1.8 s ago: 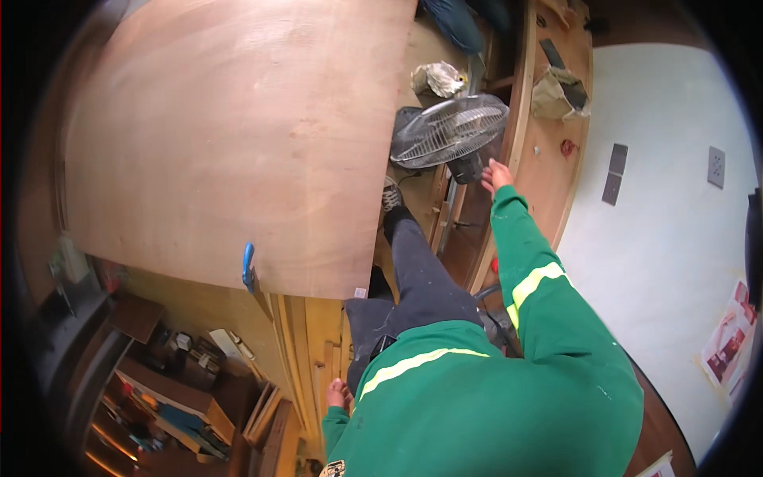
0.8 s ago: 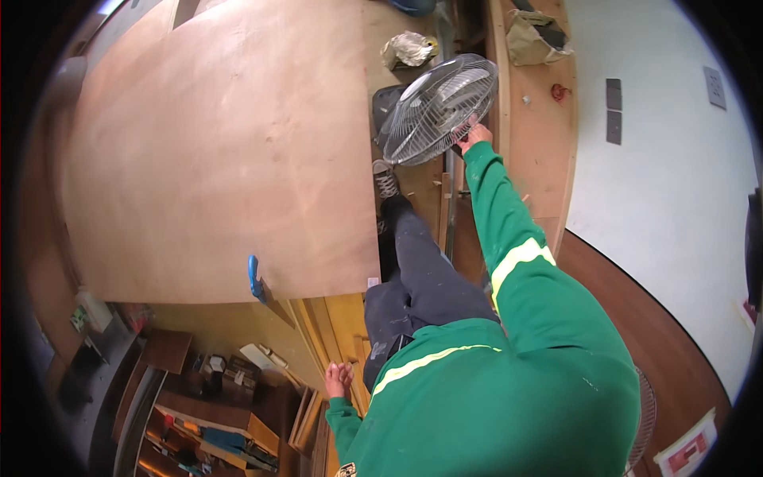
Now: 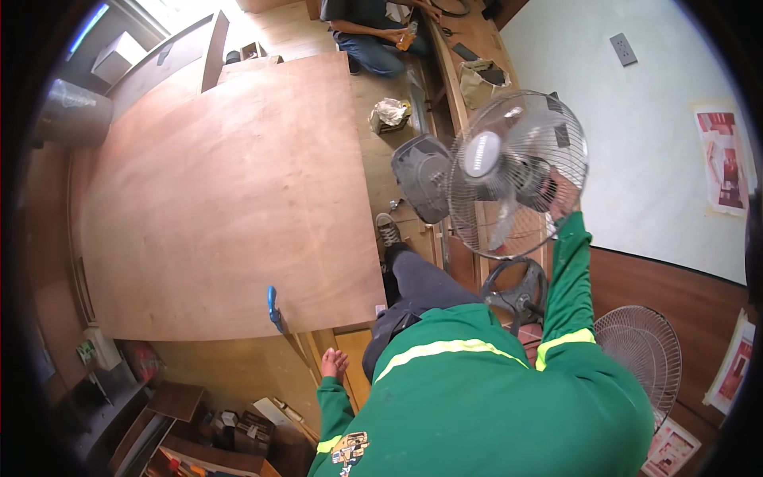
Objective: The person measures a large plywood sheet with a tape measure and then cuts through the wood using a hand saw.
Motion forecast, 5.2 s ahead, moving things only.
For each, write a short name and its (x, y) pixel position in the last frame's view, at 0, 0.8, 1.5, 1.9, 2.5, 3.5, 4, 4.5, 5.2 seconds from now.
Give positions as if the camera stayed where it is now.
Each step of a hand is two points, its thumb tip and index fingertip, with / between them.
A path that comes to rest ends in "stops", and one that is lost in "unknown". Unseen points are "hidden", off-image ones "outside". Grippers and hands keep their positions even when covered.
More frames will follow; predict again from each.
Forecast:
grey electric desk fan: (498, 176) (541, 190) (559, 166) (551, 161) hidden (480, 182) (480, 182) hidden hidden
large plywood sheet: (227, 203) (227, 203) (227, 203) (227, 203) (227, 203) (227, 203) (247, 215) stops
left hand: (330, 349)/(331, 348) (305, 368)/(307, 368) (247, 271)/(248, 277) (307, 274)/(308, 278) (372, 278)/(376, 281) (361, 306)/(370, 323) (360, 303)/(371, 312) stops
right hand: (554, 170)/(549, 178) (591, 188)/(588, 197) (600, 167)/(595, 174) (599, 151)/(595, 176) (530, 26)/(547, 36) (278, 302)/(261, 303) (278, 325)/(275, 329) (262, 313)/(261, 318) (274, 320)/(272, 323)

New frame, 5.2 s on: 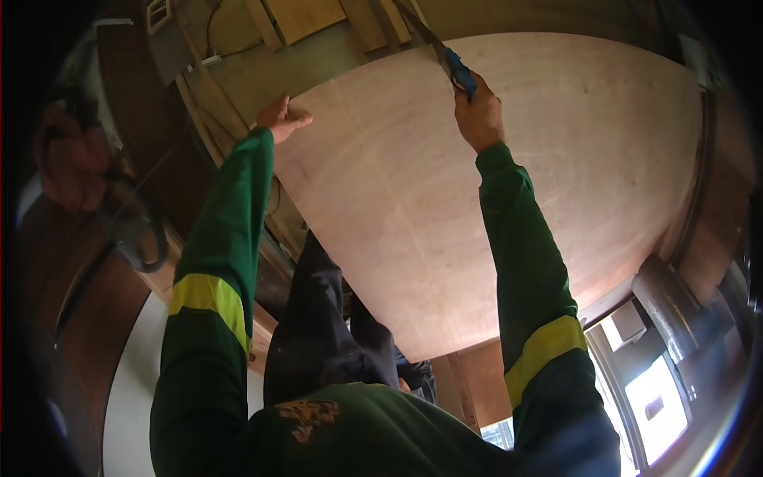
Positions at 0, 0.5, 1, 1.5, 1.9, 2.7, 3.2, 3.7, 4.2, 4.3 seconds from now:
hand saw with blue handle: (439, 50) (452, 66) (469, 103) (489, 138) (471, 108) (467, 107) (484, 131) (487, 141) (437, 56) (463, 69)
large plywood sheet: (501, 185) (503, 185) (498, 180) (497, 178) (497, 180) (493, 179) (495, 180) (494, 182) (515, 177) (522, 177)
right hand: (466, 90)/(469, 77) (477, 113)/(480, 97) (497, 154)/(500, 134) (523, 202)/(526, 181) (501, 158)/(503, 140) (498, 160)/(502, 140) (514, 188)/(517, 168) (519, 201)/(522, 180) (477, 99)/(480, 85) (507, 130)/(511, 112)

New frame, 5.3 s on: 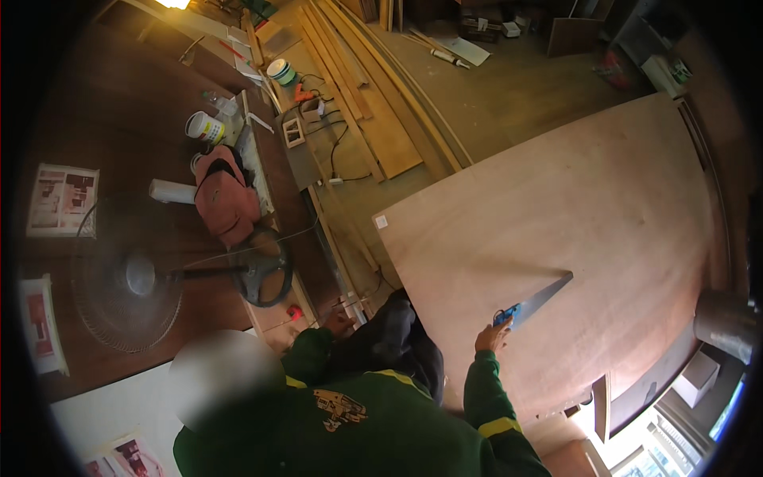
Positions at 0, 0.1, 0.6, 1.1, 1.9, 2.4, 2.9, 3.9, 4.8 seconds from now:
hand saw with blue handle: (532, 303) (527, 305) (556, 311) (497, 323) (478, 283) (473, 289) (545, 270) stops
large plywood sheet: (566, 256) (566, 256) (566, 256) (566, 256) (566, 256) (566, 256) (564, 285) (552, 264) (594, 243)
left hand: (353, 321)/(342, 312) (350, 327)/(341, 321) (341, 291)/(337, 291) (332, 218)/(332, 219) (371, 185)/(369, 184) (460, 160)/(452, 148) (488, 157)/(479, 148) unknown
right hand: (491, 327)/(513, 318) (489, 331)/(510, 320) (540, 333)/(551, 330) (480, 330)/(488, 331) (426, 297)/(450, 293) (411, 307)/(432, 303) (440, 370)/(438, 362) (435, 384)/(431, 379) (486, 374)/(483, 370)

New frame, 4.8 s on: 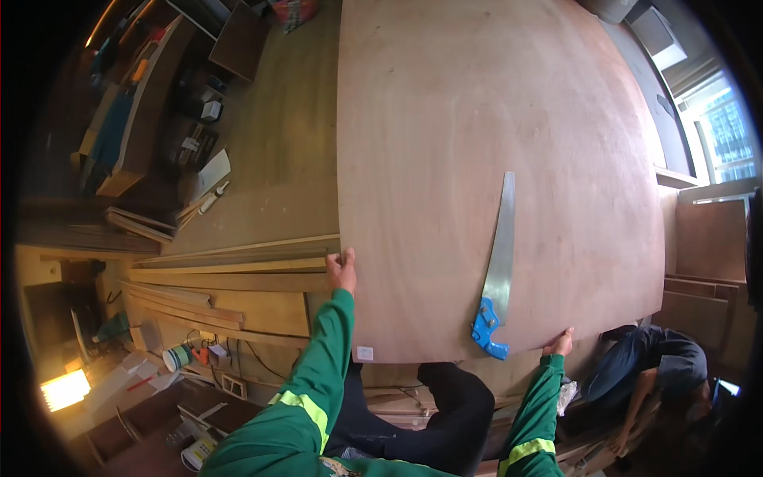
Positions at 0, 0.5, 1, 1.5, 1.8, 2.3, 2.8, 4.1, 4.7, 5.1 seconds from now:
hand saw with blue handle: (498, 268) (498, 268) (498, 268) (498, 268) (498, 268) (498, 268) (454, 194) (497, 215) (528, 224) (503, 210)
large plywood sheet: (495, 149) (489, 132) (466, 92) (465, 86) (453, 125) (448, 102) (386, 87) (364, 98) (372, 100) (373, 100)
left hand: (352, 251)/(345, 258) (352, 223)/(340, 216) (364, 282)/(360, 287) (366, 282)/(362, 288) (370, 283)/(364, 287) (377, 280)/(367, 280) (378, 274)/(375, 279) (377, 283)/(376, 288) stops
right hand: (573, 328)/(567, 325) (573, 282)/(565, 284) (530, 302)/(514, 302) (519, 299)/(507, 298) (528, 293)/(515, 298) (536, 277)/(546, 287) (500, 260)/(524, 253) (505, 282)/(531, 263) (518, 291)/(543, 268) (467, 224)/(497, 202)

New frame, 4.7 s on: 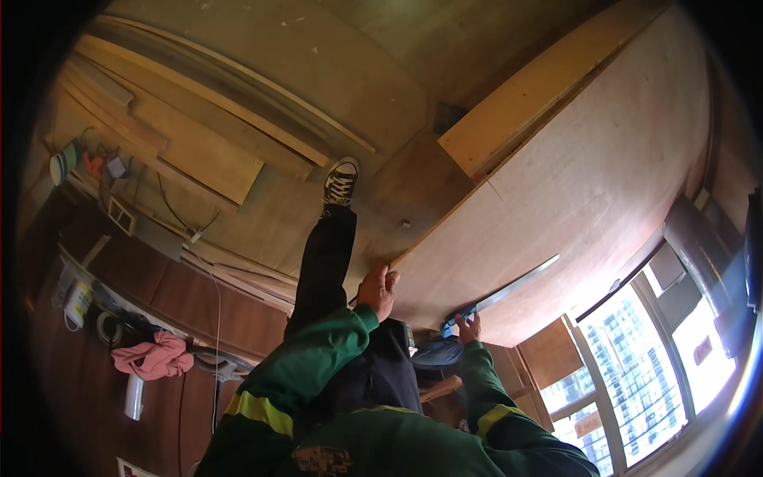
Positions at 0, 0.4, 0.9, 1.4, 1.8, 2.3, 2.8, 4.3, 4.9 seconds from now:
large plywood sheet: (572, 203) (573, 200) (580, 198) (617, 182) (616, 184) (613, 193) (602, 213) (571, 200) (554, 221)
left hand: (393, 274)/(386, 276) (395, 277)/(388, 277) (394, 277)/(388, 272) (386, 254)/(379, 248) (378, 233)/(368, 228) (374, 227)/(360, 216) (394, 238)/(382, 224) (377, 207)/(366, 200) (396, 227)/(376, 225)
right hand: (456, 316)/(476, 309) (482, 282)/(506, 284) (457, 261)/(491, 250) (431, 284)/(460, 270) (414, 348)/(436, 336) (427, 321)/(405, 312) (456, 324)/(454, 311) (458, 314)/(454, 303) (447, 319)/(437, 315)

